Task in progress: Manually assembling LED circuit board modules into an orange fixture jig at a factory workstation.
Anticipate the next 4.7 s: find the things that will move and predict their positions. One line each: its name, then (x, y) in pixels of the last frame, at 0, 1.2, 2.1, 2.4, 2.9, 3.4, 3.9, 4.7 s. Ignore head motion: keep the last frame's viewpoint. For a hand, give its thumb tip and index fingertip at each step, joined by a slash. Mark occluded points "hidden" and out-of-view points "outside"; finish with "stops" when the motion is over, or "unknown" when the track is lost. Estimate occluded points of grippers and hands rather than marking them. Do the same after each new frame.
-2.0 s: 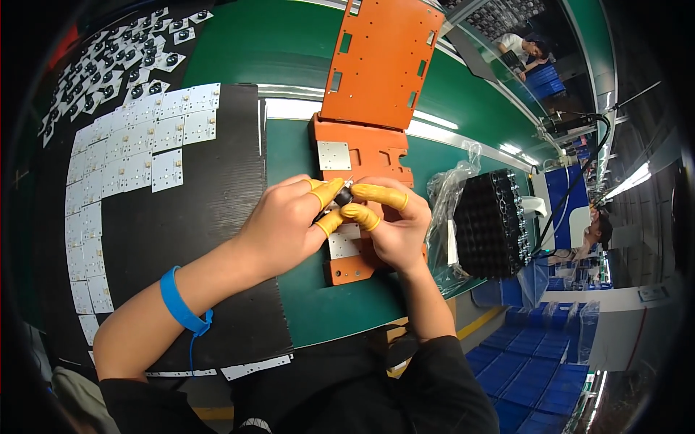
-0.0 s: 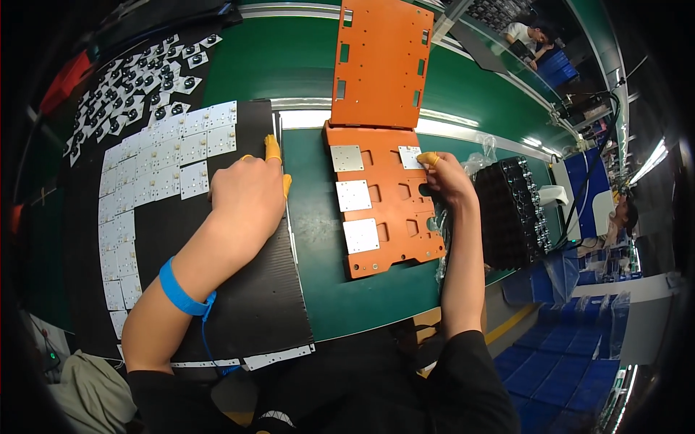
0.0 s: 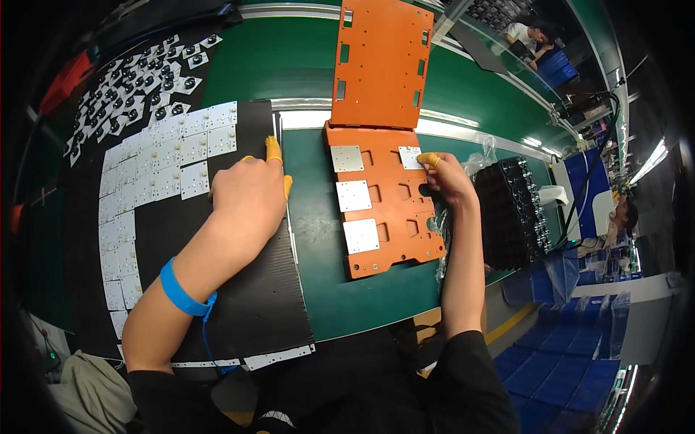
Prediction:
white LED circuit board: (194, 180) (261, 186) (341, 190) (370, 193) (345, 168) (347, 182) (358, 182) (365, 193)
small black round cap: hidden hidden hidden (526, 216) (359, 179) (362, 185) (362, 186) hidden
left hand: (283, 183)/(261, 179) (287, 203)/(287, 204) (326, 199)/(340, 183) (340, 205)/(351, 190) (327, 175)/(329, 155) (333, 175)/(339, 166) (348, 194)/(355, 174) (349, 214)/(357, 188)
right hand: (420, 156)/(427, 167) (422, 157)/(417, 158) (533, 235)/(541, 225) (519, 225)/(527, 209) (362, 197)/(364, 168) (366, 201)/(371, 176) (367, 200)/(369, 177) (385, 188)/(376, 189)

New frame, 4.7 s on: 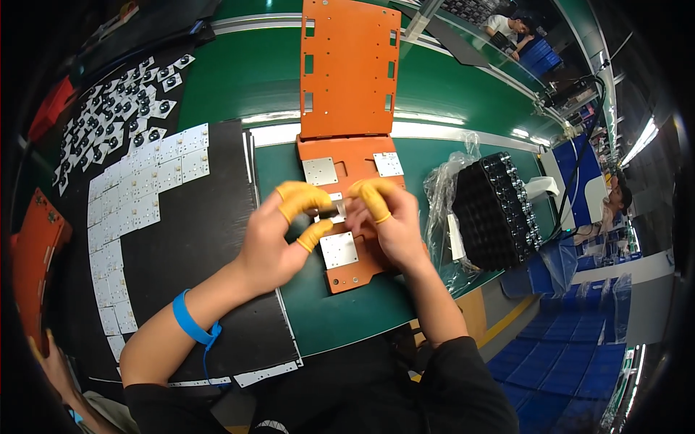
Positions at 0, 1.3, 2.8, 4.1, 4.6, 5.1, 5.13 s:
white LED circuit board: (335, 208) (400, 197) stops
white LED circuit board: (195, 164) (195, 164) hidden (324, 203) (309, 194) (320, 193) (321, 194)
small black round cap: hidden hidden hidden (531, 238) (318, 200) (329, 201) (330, 201)
left hand: (323, 229)/(327, 204) (316, 242)/(322, 225) (287, 216)/(302, 194) (301, 208)/(309, 185) (299, 188)/(301, 180) (308, 215)/(319, 185) (308, 216)/(320, 186)
right hand: (358, 199)/(350, 201) (405, 194)/(408, 203) (464, 234)/(473, 221) (520, 245)/(532, 229) (324, 218)/(324, 192) (337, 214)/(338, 194) (338, 213)/(339, 195)

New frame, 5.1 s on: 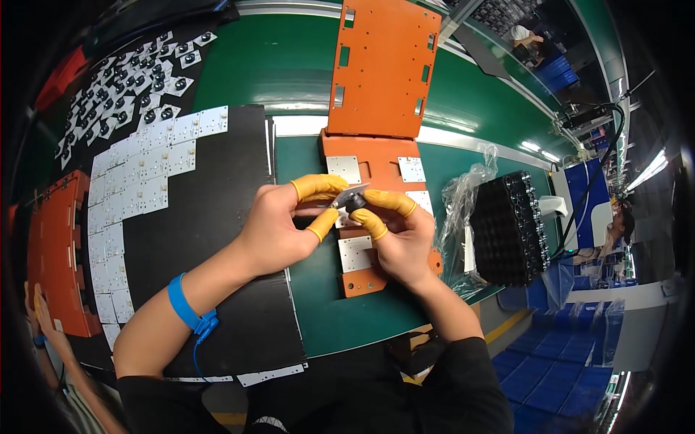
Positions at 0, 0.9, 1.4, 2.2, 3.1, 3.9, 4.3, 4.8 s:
orange hinged fixture jig: (376, 168) (376, 168) (376, 168) (376, 168) (389, 192) (380, 213) (380, 213) (378, 207)
white LED circuit board: (350, 195) (355, 238) (440, 234) (425, 242) stops
left hand: (330, 215)/(345, 186) (327, 241)/(352, 228) (338, 237)/(360, 215) (336, 234)/(346, 214) (309, 178)/(318, 164) stops
right hand: (361, 216)/(364, 196) (356, 224)/(349, 224) (442, 229)/(445, 233) (430, 207)/(438, 202) (503, 159)/(476, 168) (431, 285)/(451, 248) (423, 279)/(436, 245) (493, 155)/(529, 129)

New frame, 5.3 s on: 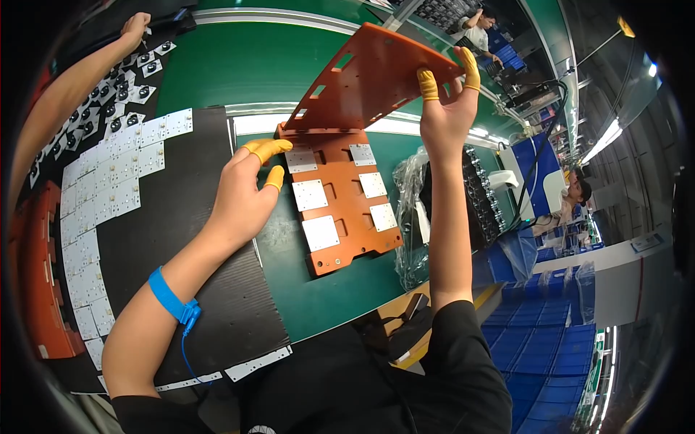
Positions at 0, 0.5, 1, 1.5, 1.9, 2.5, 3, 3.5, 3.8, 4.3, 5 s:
orange hinged fixture jig: (339, 176) (337, 166) (336, 142) stops
white LED circuit board: (362, 155) (362, 155) (362, 153) (365, 154) (362, 153) (327, 167) (317, 172) (319, 160) (318, 156) (319, 160) (328, 175)
left hand: (274, 170)/(283, 149) (280, 176)/(284, 162) (283, 176)/(288, 158) (281, 176)/(287, 158) (280, 176)/(288, 157) (316, 195)/(317, 160) (295, 183)/(314, 183) (288, 173)/(305, 173) (291, 173)/(309, 168) (298, 183)/(309, 169) (311, 201)/(322, 183)
right hand: (419, 71)/(456, 50) (361, 105)/(360, 87) (367, 153)/(379, 160) (379, 155)/(376, 159) (373, 155)/(371, 160) (341, 169)/(332, 169) (322, 209)/(315, 177) (341, 190)/(339, 163) (338, 194)/(341, 165) (332, 195)/(330, 172) (332, 192)/(334, 181)

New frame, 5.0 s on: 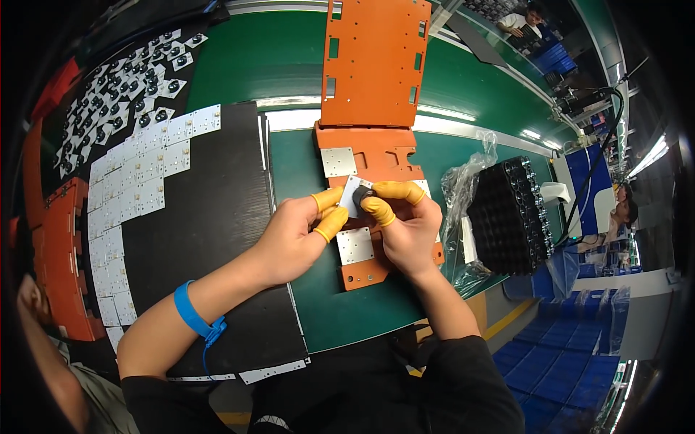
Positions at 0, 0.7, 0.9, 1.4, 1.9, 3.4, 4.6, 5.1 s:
orange hinged fixture jig: (372, 157) (372, 157) (372, 157) (372, 157) (372, 157) (372, 157) (372, 157) (387, 204)
white LED circuit board: (355, 195) (343, 180) (350, 183) (355, 191) (347, 201) (409, 159) (411, 163) hidden
left hand: (343, 212)/(358, 191) (327, 196)/(341, 173) (335, 204)/(350, 178) (345, 219)/(357, 181) (349, 227)/(353, 196) (336, 254)/(356, 243) (326, 218)/(346, 211) (318, 204)/(336, 195)
right hand: (368, 203)/(371, 190) (382, 197)/(376, 176) (383, 197)/(374, 178) (381, 195)/(373, 181) (364, 212)/(364, 192) (413, 152)/(416, 162) (442, 74)/(421, 77) (472, 260)/(448, 244)

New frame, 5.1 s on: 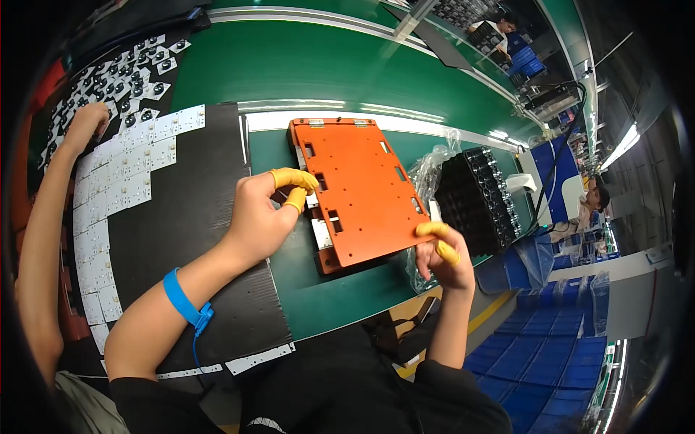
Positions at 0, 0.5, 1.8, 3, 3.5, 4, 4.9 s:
orange hinged fixture jig: (361, 190) (354, 195) (354, 195) (360, 189) (363, 202) (357, 215) (350, 209)
left hand: (297, 194)/(313, 185) (298, 195)/(315, 187) (307, 188)/(317, 178) (327, 213)/(309, 190) (321, 208)/(308, 183) (323, 211)/(320, 160) (50, 294)/(37, 282)
right hand: (443, 241)/(420, 228) (415, 269)/(401, 279) (391, 262)/(379, 262) (404, 186)/(393, 171) (406, 199)/(395, 180) (386, 207)/(377, 200) (383, 210)/(374, 200)

